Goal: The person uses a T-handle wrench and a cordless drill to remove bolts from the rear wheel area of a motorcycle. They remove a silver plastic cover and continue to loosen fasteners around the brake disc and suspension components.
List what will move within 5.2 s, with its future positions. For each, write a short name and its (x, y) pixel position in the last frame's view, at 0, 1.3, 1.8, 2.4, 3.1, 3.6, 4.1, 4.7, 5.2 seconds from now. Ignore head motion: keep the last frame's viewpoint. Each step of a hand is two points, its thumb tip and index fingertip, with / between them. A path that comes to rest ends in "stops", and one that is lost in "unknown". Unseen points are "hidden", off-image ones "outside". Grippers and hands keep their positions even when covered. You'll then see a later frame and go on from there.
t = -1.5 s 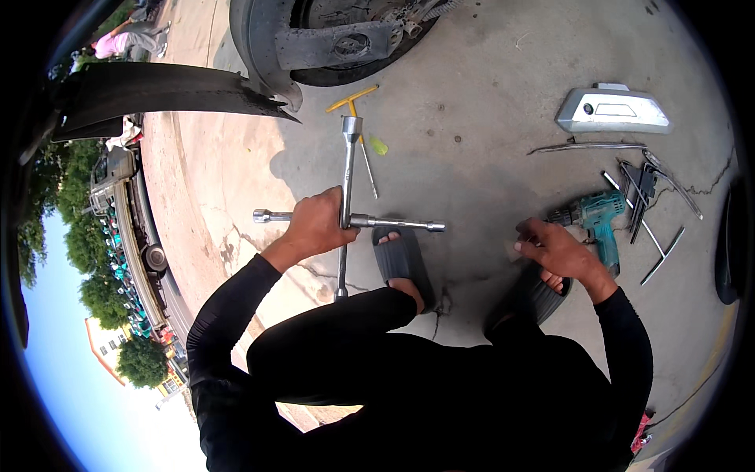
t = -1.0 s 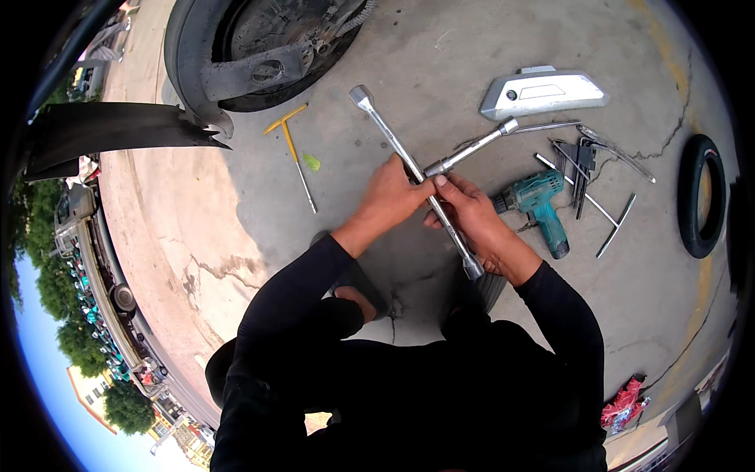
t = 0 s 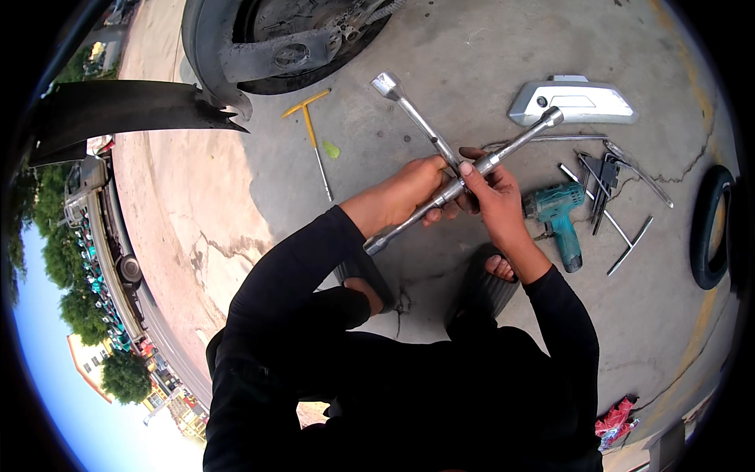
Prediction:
chrome cross lug wrench: (460, 183) (432, 107) (446, 118) (436, 107) (424, 100) (421, 101) (423, 107) (426, 105) (433, 104)
left hand: (452, 150)/(466, 194) (404, 155)/(378, 165) (409, 161)/(393, 169) (429, 133)/(418, 125) (511, 160)/(517, 173) (515, 171)/(516, 176) (499, 174)/(503, 179) (498, 160)/(504, 163) (507, 163)/(508, 164)
right hand: (465, 164)/(461, 157) (436, 84)/(439, 107) (524, 42)/(520, 51) outside/(436, 16) (331, 162)/(340, 129) (331, 275)/(350, 256) (311, 294)/(340, 276) (309, 279)/(317, 245) (335, 266)/(351, 242)

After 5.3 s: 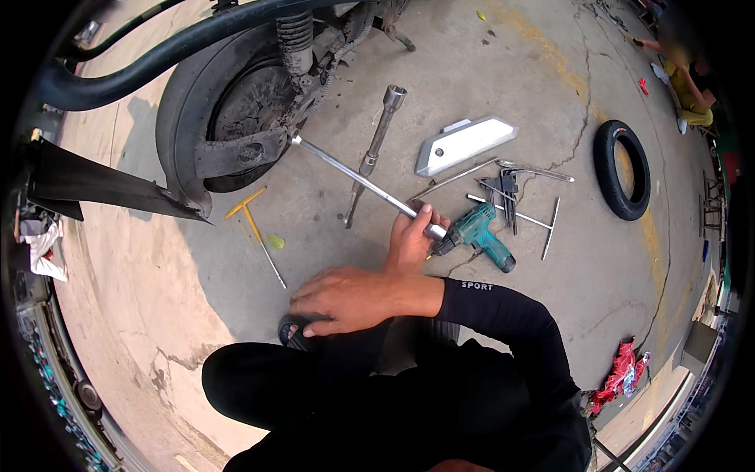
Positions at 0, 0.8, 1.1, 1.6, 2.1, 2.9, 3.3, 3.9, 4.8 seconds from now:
chrome cross lug wrench: (361, 179) (362, 183) (358, 187) (361, 183) (364, 185) (350, 191) (354, 190) (352, 196) (348, 199)
left hand: (422, 206)/(422, 206) (423, 207)/(428, 199) (420, 215)/(421, 213) (428, 207)/(429, 209) (410, 206)/(411, 209) (388, 199)/(392, 204) (387, 203)/(389, 205) (270, 243)/(275, 245) (278, 153)/(295, 145)
right hand: (322, 323)/(327, 302) (394, 137)/(406, 147) (373, 154)/(375, 184) (299, 328)/(290, 296) (429, 168)/(416, 181) (407, 249)/(395, 245) (406, 257)/(398, 250) (400, 250)/(387, 235) (401, 245)/(393, 230)

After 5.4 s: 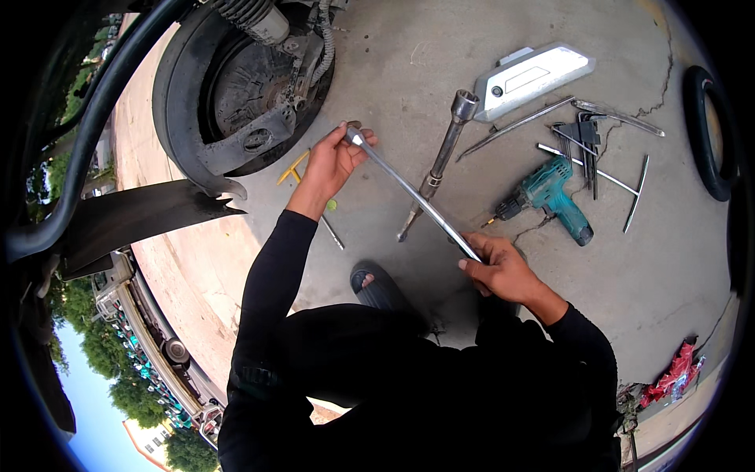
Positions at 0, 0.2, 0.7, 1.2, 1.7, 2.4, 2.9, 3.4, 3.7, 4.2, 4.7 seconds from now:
chrome cross lug wrench: (423, 198) (451, 225) (432, 209) (439, 203) (439, 203) (423, 213) (454, 193) (625, 186) (627, 192) stops
yellow T-handle wrench: (297, 178) (297, 178) (297, 178) (297, 178) (297, 178) (297, 178) (304, 193) (309, 190) (427, 168) (584, 112) (584, 112)
teal cordless drill: (547, 189) (547, 189) (547, 189) (548, 177) (590, 93) (617, 61) stops
silver plastic cover: (530, 79) (530, 79) (530, 79) (542, 69) (549, 31) (576, 15) stops
silver T-handle wrench: (605, 175) (605, 175) (605, 175) (605, 175) (633, 164) (639, 161) stops
black hex key set: (584, 137) (584, 137) (584, 137) (584, 137) (628, 83) (654, 93) stops
slim steel tire lever: (516, 124) (516, 124) (516, 124) (549, 88) (573, 33) (544, 63) stops
flat chrome tire lever: (621, 117) (621, 117) (621, 117) (621, 117) (639, 89) (653, 122) stops
steel axle nut: (354, 126) (372, 119) (479, 56) hidden hidden (530, 21) stops
left hand: (338, 120)/(357, 123) (375, 113)/(373, 118) (492, 70)/(475, 54) (507, 127)/(499, 72) (548, 55)/(534, 18) (451, 240)/(449, 223) (320, 179)/(303, 177) (320, 196)/(311, 199) (425, 186)/(415, 181) (469, 181)/(469, 160) (276, 155)/(255, 153)
right hand: (461, 263)/(453, 245) (480, 287)/(469, 278) (476, 246)/(476, 234) (554, 212)/(561, 176) (594, 126)/(603, 93) (564, 112)/(577, 87) (511, 218)/(527, 215) (644, 228)/(656, 220) (585, 223)/(598, 202) (558, 234)/(570, 213) (510, 197)/(512, 173)

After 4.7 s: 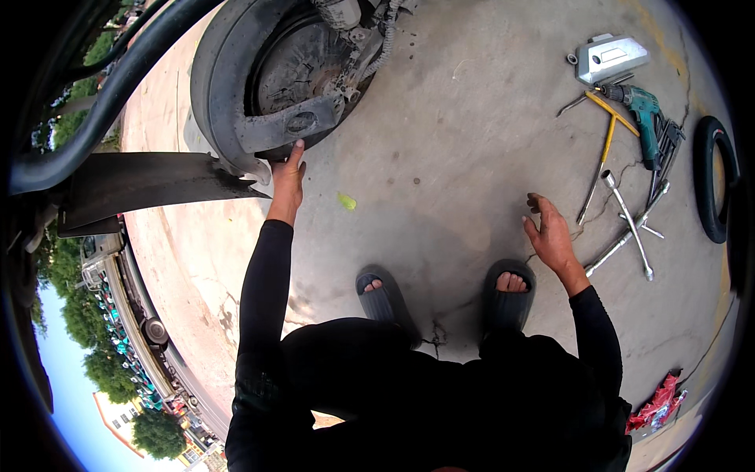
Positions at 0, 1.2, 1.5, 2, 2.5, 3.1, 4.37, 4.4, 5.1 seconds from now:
slotted metal axle plate: hidden (355, 86) (354, 89) (372, 100) (522, 154) (494, 141) stops
small metal axle spacer: hidden (349, 104) (351, 104) (380, 130) (400, 174) (456, 221) hidden hidden hidden
left hand: (302, 145)/(278, 140) (358, 113)/(342, 97) (368, 109)/(349, 97) (404, 128)/(388, 114) (410, 178)/(404, 166) (463, 227)/(455, 216) (282, 206)/(279, 203) (277, 208)/(274, 204) (200, 187)/(206, 176)
right hand: (528, 218)/(532, 197) (372, 81)/(356, 67) (368, 86)/(359, 69) (371, 102)/(369, 98) (528, 143)/(526, 140) (528, 134)/(533, 123) (139, 50)/outside (133, 60)/(154, 9) unknown

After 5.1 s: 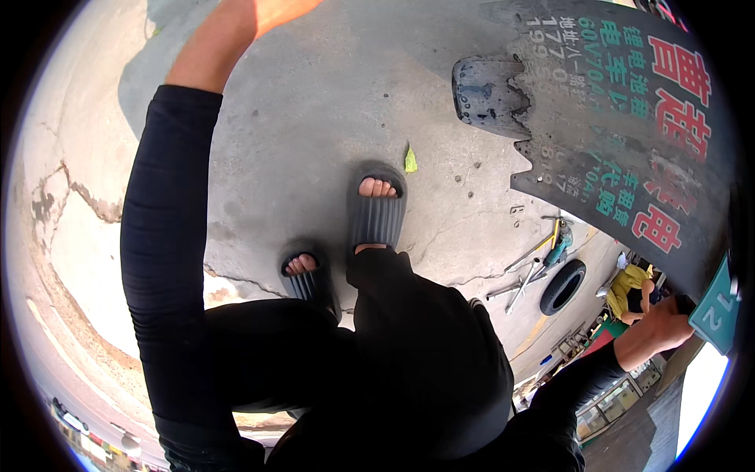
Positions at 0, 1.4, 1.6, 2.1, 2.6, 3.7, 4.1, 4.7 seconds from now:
slotted metal axle plate: hidden hidden hidden hidden (567, 79) (567, 76) (558, 39) (495, 31)
left hand: outside (564, 71)/(571, 72) (568, 71)/(578, 75) (566, 86)/(586, 85) (562, 80)/(581, 80) (554, 70)/(580, 78) (548, 41)/(565, 35) (479, 28)/(498, 18)
right hand: (700, 297)/(702, 292) (690, 352)/(680, 354) (690, 351)/(681, 350) (688, 362)/(678, 361) (684, 365)/(674, 360) (677, 377)/(671, 369) (677, 371)/(673, 362) (676, 366)/(668, 363)

